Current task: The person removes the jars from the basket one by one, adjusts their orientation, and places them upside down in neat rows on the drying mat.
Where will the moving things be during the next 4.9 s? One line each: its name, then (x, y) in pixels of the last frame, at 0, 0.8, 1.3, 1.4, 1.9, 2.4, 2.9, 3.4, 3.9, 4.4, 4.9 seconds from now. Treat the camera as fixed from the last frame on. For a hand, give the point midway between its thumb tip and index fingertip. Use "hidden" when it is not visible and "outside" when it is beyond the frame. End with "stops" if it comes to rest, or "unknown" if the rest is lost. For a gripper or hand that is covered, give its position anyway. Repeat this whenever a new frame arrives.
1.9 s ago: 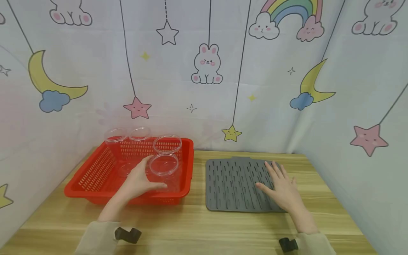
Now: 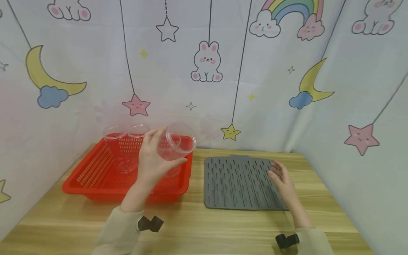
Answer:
wide clear plastic jar: (174, 145) (205, 156) (224, 164) (228, 165) (237, 171) (240, 172) (245, 169) (250, 167) stops
left hand: (175, 141) (220, 155) (235, 162) (238, 163) (246, 170) (249, 172) (248, 165) (215, 148) (221, 158) (227, 162) (229, 159)
right hand: (268, 165) (270, 162) (267, 163) (267, 163) (259, 165) (256, 168) (259, 167) (265, 164) (265, 162) (263, 164) (271, 163)

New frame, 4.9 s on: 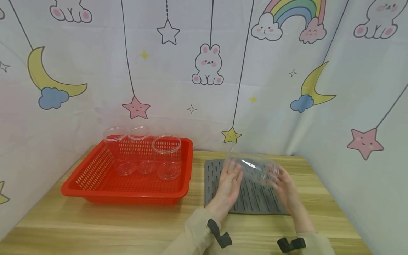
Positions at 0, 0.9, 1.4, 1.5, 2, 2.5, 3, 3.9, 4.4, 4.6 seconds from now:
wide clear plastic jar: (252, 169) (257, 154) (258, 150) (259, 151) (268, 157) (271, 161) (273, 162) stops
left hand: (230, 162) (238, 148) (244, 143) (245, 143) (258, 149) (263, 152) (266, 152) (269, 154) (258, 158) (246, 154)
right hand: (272, 166) (289, 181) (287, 188) stops

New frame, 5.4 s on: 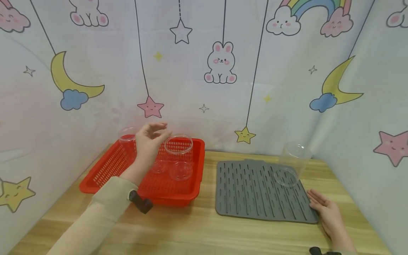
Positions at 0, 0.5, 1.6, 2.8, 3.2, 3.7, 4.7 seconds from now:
tall clear plastic jar: (135, 149) (135, 149) (134, 151) (125, 144) (131, 135) (141, 146) (203, 170)
left hand: (167, 128) (117, 121) (130, 138) (124, 135) (133, 131) (159, 139) (219, 168)

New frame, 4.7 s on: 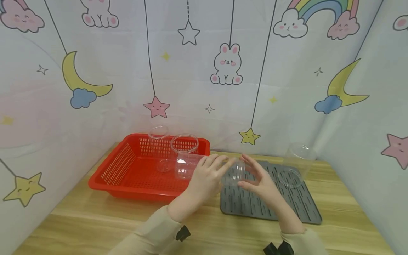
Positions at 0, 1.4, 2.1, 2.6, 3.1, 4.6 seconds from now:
tall clear plastic jar: (209, 169) (232, 161) (237, 157) (236, 158) (237, 158) (248, 150)
left hand: (225, 168) (185, 137) (202, 149) (210, 150) (212, 150) (237, 144)
right hand: (236, 167) (255, 162) (261, 159) (260, 160) (263, 158) (309, 188)

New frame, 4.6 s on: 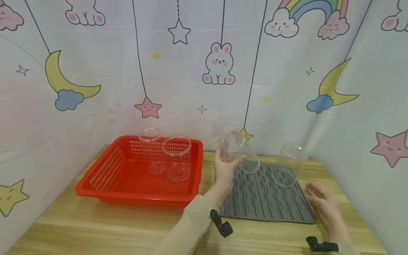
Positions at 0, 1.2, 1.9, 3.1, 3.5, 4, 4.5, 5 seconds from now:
tall clear plastic jar: (241, 152) (261, 160) (265, 159) stops
left hand: (230, 145) (257, 148) (263, 147) (265, 146) (261, 142) (246, 138) (202, 133) (155, 125)

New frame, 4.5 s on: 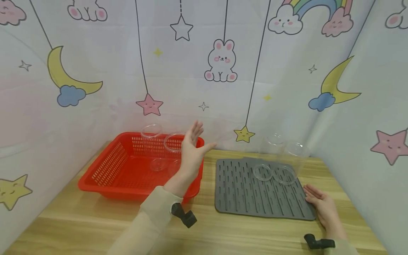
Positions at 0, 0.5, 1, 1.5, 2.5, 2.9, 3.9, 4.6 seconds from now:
slim clear plastic jar: (155, 148) (155, 148) (155, 148) (155, 148) (151, 146) (141, 140) (177, 143) (196, 167)
left hand: (203, 129) (157, 121) (140, 128) (148, 136) (145, 138) (135, 132) (175, 141) (212, 166)

